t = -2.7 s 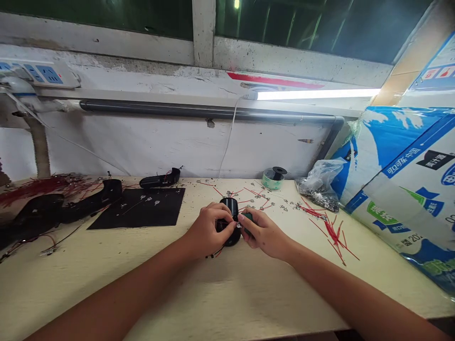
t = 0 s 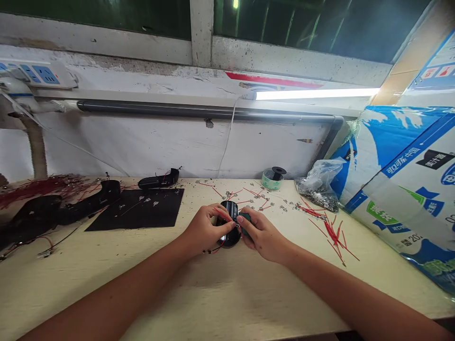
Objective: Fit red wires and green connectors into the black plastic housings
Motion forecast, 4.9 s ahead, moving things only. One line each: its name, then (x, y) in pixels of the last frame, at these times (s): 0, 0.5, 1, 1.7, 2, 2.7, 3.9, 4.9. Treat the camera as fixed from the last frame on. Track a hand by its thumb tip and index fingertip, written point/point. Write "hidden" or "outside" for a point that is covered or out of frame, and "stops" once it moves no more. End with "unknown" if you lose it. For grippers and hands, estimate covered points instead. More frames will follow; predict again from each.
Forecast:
black plastic housing with wires: (229, 224) (229, 224) (229, 224) (230, 224) (230, 224) (230, 224) (234, 228) (235, 231)

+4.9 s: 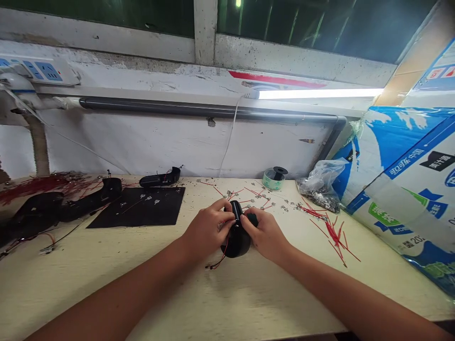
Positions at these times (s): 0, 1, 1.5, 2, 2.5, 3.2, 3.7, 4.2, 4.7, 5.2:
black plastic housing with wires: (236, 230) (238, 218) (228, 218) (229, 219) (232, 222) stops
small green connector piece: (252, 220) (255, 213) (257, 214) (250, 214) (245, 225) (245, 227) stops
left hand: (233, 220)/(238, 229) (231, 205)/(236, 208) (231, 207)/(234, 205) (235, 208)/(235, 207) (238, 208)/(236, 207) (240, 210)/(238, 208) stops
right hand: (240, 216)/(242, 225) (244, 207)/(241, 212) (253, 199)/(248, 203) (246, 206)/(244, 207) (239, 213)/(245, 217) (238, 213)/(247, 218) (236, 213)/(247, 219) (239, 210)/(246, 217) (237, 211)/(247, 218) (236, 213)/(248, 219)

